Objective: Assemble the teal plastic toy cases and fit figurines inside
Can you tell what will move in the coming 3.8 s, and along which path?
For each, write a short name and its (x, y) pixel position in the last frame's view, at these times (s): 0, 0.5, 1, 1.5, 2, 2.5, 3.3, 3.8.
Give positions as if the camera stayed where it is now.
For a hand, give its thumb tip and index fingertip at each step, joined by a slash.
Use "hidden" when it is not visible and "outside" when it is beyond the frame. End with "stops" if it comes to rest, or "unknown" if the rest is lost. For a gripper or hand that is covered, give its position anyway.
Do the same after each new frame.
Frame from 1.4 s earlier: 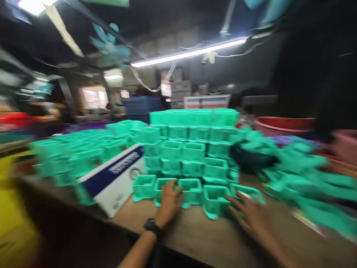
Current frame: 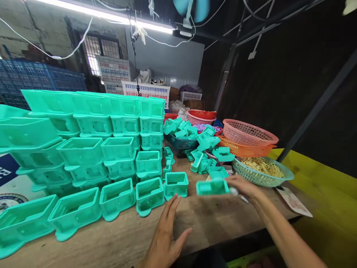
teal toy case half with round tabs: (213, 188) (182, 212) (180, 222) (181, 222) (178, 226) (177, 230) stops
teal toy case half: (218, 173) (218, 171) (209, 217) (203, 223) (197, 226) (190, 230) (189, 235) (191, 235)
left hand: (183, 227)/(180, 201) (176, 220)/(177, 213) (186, 261)/(173, 207) outside/(181, 196) (189, 263)/(181, 202) (190, 263)/(178, 206) stops
right hand: (217, 176)/(221, 183) (211, 176)/(214, 175) (231, 236)/(211, 224) (212, 240)/(214, 198) (198, 253)/(195, 200) (191, 260)/(188, 204) (191, 262)/(188, 204) (188, 263)/(188, 200)

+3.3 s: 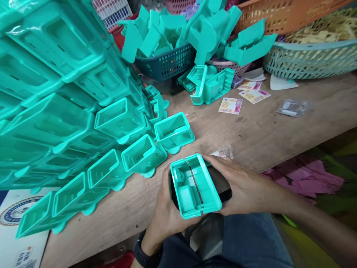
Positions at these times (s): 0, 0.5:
right hand: (211, 204)/(194, 154) (207, 211)/(192, 152)

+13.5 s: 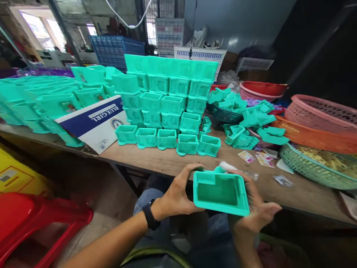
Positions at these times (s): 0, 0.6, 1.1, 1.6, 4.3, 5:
teal toy case half with round tabs: (220, 181) (199, 172) (217, 162) (230, 155) (237, 158) hidden
teal toy case half: (222, 204) (209, 172) (224, 160) (236, 150) (246, 158) hidden
left hand: (212, 208)/(206, 170) (202, 189)/(195, 169) (194, 176)/(197, 169) (180, 146)/(180, 137) (181, 122)/(182, 126) (222, 106)/(223, 104)
right hand: (281, 207)/(230, 175) (213, 156)/(215, 161) unknown

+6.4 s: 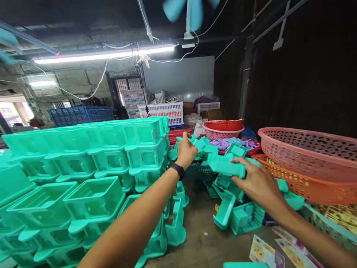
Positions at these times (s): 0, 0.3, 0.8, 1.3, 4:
teal plastic shell piece: (226, 167) (203, 217) (188, 205) stops
teal shell piece with rounded end: (192, 147) (202, 173) (205, 218) stops
left hand: (191, 148)/(193, 140) (191, 179)/(201, 172) (197, 175)/(201, 173) (205, 160)/(200, 159) (212, 171)/(207, 170)
right hand: (231, 177)/(227, 165) (221, 234)/(204, 206) (239, 237)/(228, 221) (224, 164)/(213, 162) (222, 164)/(213, 156)

